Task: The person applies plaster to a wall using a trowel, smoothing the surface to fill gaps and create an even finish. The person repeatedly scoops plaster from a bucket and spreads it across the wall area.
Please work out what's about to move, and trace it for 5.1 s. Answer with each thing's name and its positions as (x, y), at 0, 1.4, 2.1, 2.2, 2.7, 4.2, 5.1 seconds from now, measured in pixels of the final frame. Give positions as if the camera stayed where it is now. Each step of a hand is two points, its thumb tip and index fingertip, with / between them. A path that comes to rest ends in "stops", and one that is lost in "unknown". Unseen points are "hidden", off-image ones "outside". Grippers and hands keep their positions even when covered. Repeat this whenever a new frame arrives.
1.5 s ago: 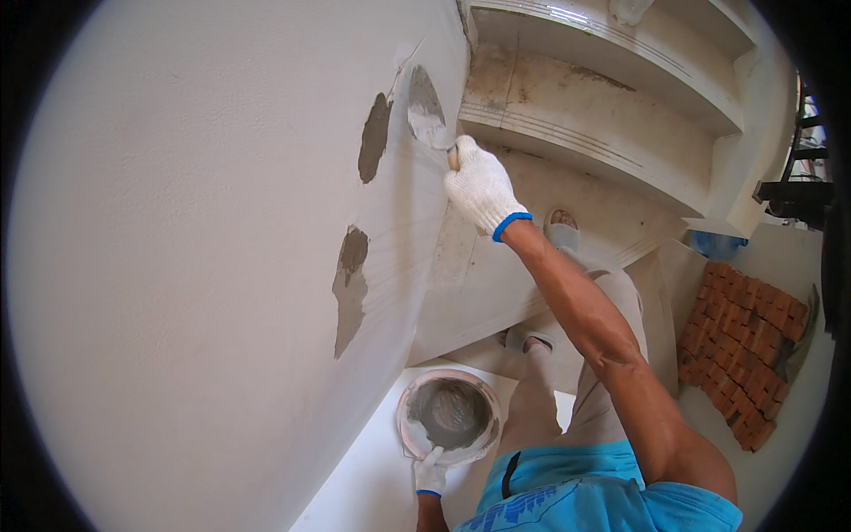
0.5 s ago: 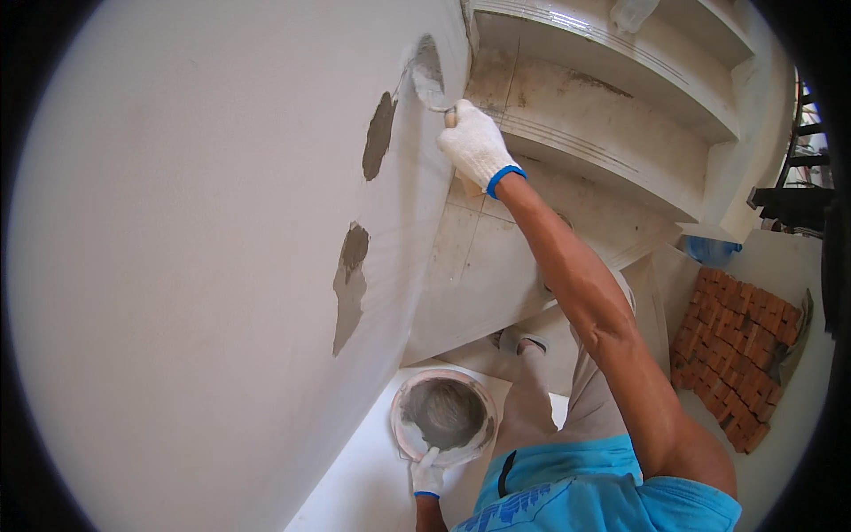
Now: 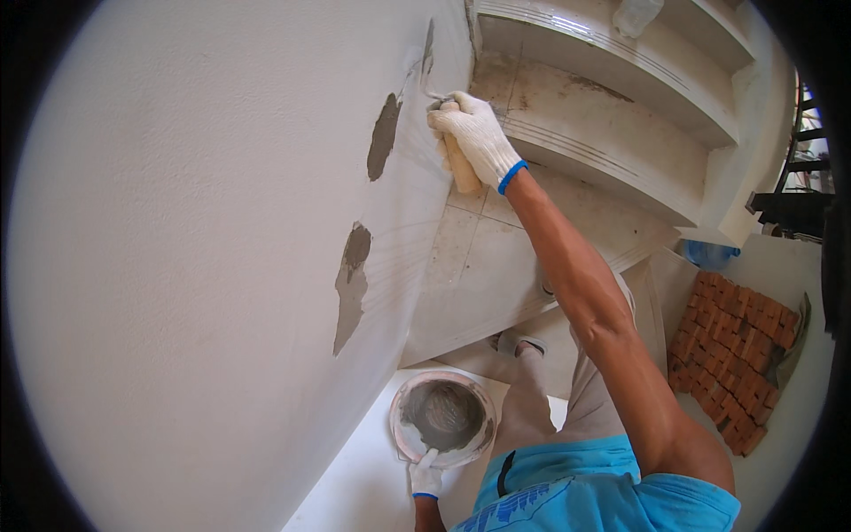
metal trowel with wooden handle: (433, 90) (415, 138) (417, 168) (418, 160) (410, 170) (392, 201) (398, 218)
right hand: (432, 121)/(436, 119) (425, 178)/(433, 167) (435, 210)/(442, 197) (437, 204)/(445, 191) (421, 217)/(430, 202) (403, 237)/(409, 214) (412, 254)/(414, 231)

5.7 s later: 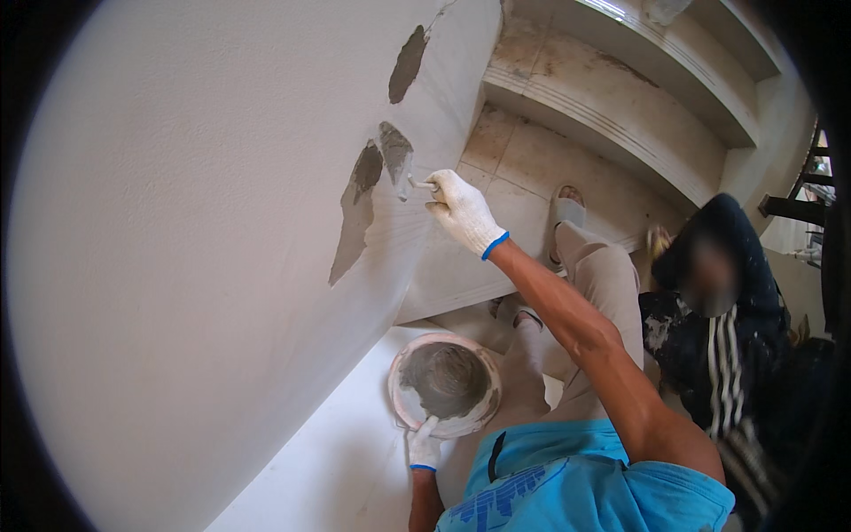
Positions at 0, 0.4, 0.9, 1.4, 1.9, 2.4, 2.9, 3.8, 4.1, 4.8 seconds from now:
metal trowel with wooden handle: (406, 173) (435, 116) (424, 111) (416, 137) (413, 160) (410, 154) (401, 212) (373, 249) (397, 247) (385, 228)
right hand: (429, 204)/(432, 181) (438, 157)/(448, 137) (431, 148)/(439, 128) (431, 172)/(436, 149) (437, 188)/(439, 166) (433, 188)/(434, 167) (420, 242)/(422, 220) (391, 286)/(394, 269) (408, 288)/(414, 265) (392, 270)/(398, 249)

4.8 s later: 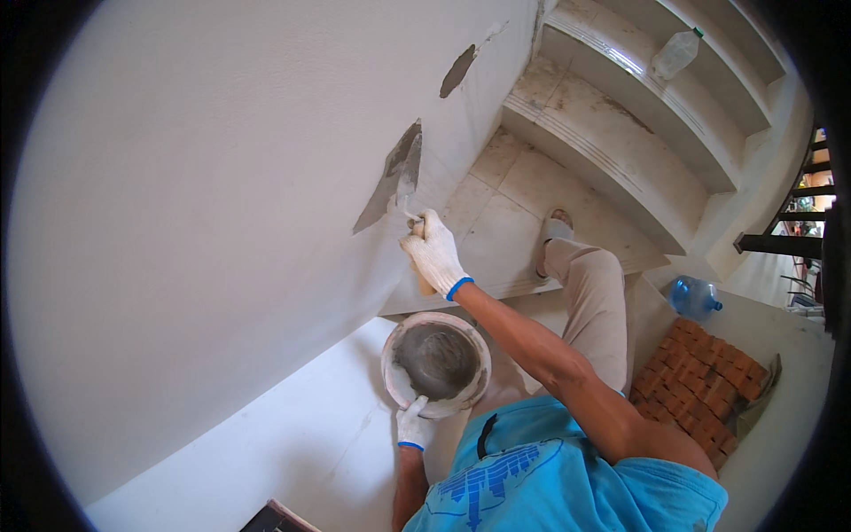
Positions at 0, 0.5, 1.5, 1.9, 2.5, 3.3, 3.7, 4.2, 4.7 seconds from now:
metal trowel with wooden handle: (407, 202) (405, 212) (471, 332) (461, 325) (446, 318) (419, 330) (419, 331) (416, 323) (417, 323)
pale pink plaster bucket: (435, 364) (435, 363) (439, 345) (441, 348) (436, 343) (428, 342) stops
left hand: (424, 400)/(423, 390) (425, 396)/(425, 388) (407, 370)/(404, 374) (405, 367)/(400, 374) (396, 358)/(390, 363) (383, 359)/(376, 361) (381, 359)/(374, 359) (380, 359)/(372, 360) (377, 359)/(368, 364)
right hand: (407, 240)/(413, 225) (396, 256)/(402, 240) (517, 354)/(489, 332) (506, 340)/(483, 330) (490, 334)/(475, 322) (464, 339)/(442, 325) (464, 339)/(444, 326) (462, 331)/(435, 318) (466, 331)/(446, 319)

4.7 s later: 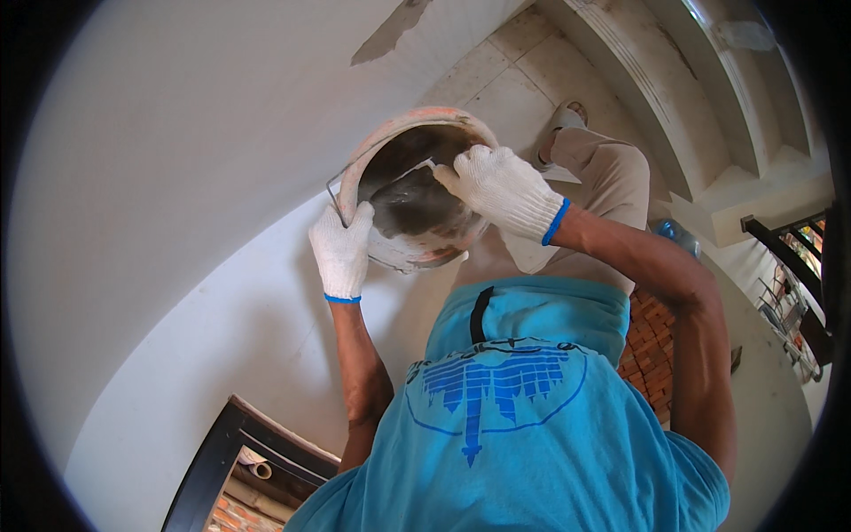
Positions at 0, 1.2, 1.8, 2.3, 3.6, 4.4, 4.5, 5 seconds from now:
metal trowel with wooden handle: (419, 169) (426, 180) (441, 186) (446, 181) (456, 197) (439, 210) (434, 211) (445, 209)
left hand: (365, 206)/(352, 212) (368, 203)/(358, 205) (369, 201)/(360, 203) (375, 199)/(367, 200) (386, 191)/(374, 186) (390, 186)/(380, 181) (389, 183)/(379, 176) (364, 180)/(351, 200)
right hand: (475, 189)/(455, 170) (479, 193)/(461, 176) (484, 209)/(468, 184) (491, 199)/(479, 184) (482, 191)/(481, 189) (469, 203)/(476, 195) (468, 206)/(473, 200) (501, 223)/(486, 213)

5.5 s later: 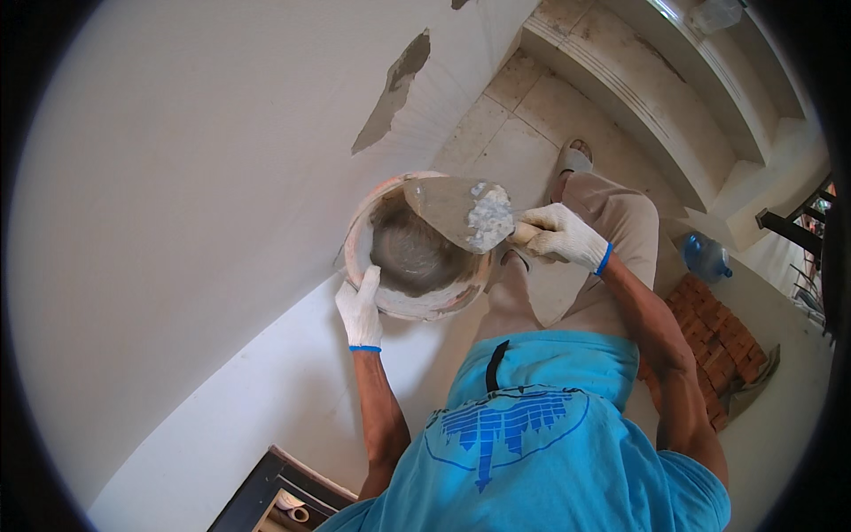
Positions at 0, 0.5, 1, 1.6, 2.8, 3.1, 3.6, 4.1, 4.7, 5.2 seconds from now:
metal trowel with wooden handle: (481, 219) (475, 216) (458, 127) (453, 104) (419, 106) (403, 102) (384, 118) (426, 111) (413, 85) (431, 101)
pale pink plaster bucket: (419, 246) (430, 229) (426, 236) (427, 242) (426, 248) (426, 251) (425, 252) (422, 254) stops
left hand: (374, 268)/(374, 275) (388, 255)/(386, 253) (385, 262)/(382, 256) (389, 266)/(387, 270) (391, 269)/(388, 274) (388, 272)/(385, 268) (387, 275)/(385, 271) (387, 277)/(383, 272) stops
right hand: (529, 249)/(517, 240) (519, 252)/(510, 253) (476, 193)/(478, 167) (459, 168)/(470, 146) (422, 178)/(450, 128) (399, 181)/(436, 127) (378, 196)/(415, 142) (427, 187)/(455, 136) (409, 162)/(443, 111) (428, 167)/(454, 130)

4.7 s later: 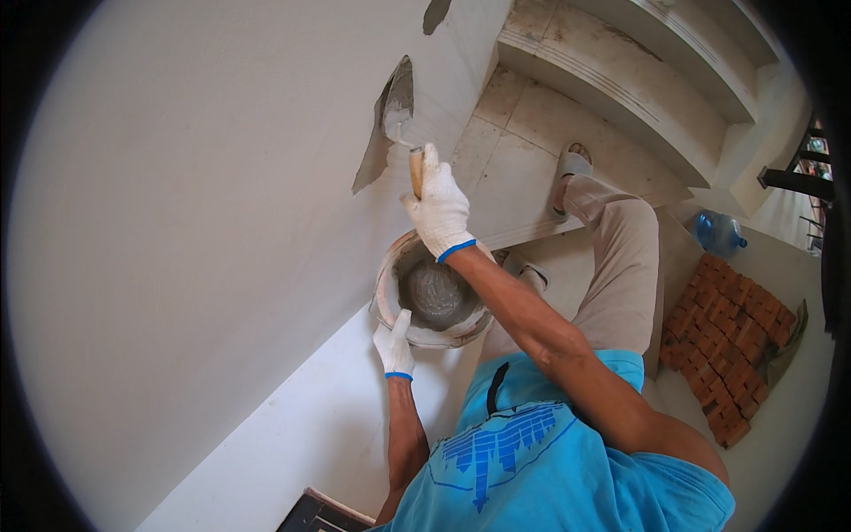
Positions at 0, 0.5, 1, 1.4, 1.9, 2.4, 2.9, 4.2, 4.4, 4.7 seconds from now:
metal trowel with wooden handle: (400, 125) (420, 137) (394, 167) (406, 158) (392, 157) (377, 176) (391, 152) (401, 138) (394, 148) (403, 158)
pale pink plaster bucket: (437, 286) (438, 289) (437, 293) (437, 293) (438, 295) (439, 297) (441, 300) stops
left hand: (406, 313)/(401, 307) (406, 314)/(403, 311) (407, 319)/(394, 309) (408, 322)/(395, 311) (407, 318)/(403, 316) (409, 321)/(407, 321) (410, 322)/(408, 323) stops
right hand: (410, 198)/(432, 145) (429, 201)/(446, 161) (417, 226)/(427, 191) (428, 209)/(438, 180) (398, 208)/(417, 185) (386, 230)/(403, 204) (399, 205)/(415, 181) (402, 192)/(419, 171) (397, 202)/(413, 180) (405, 209)/(423, 188)

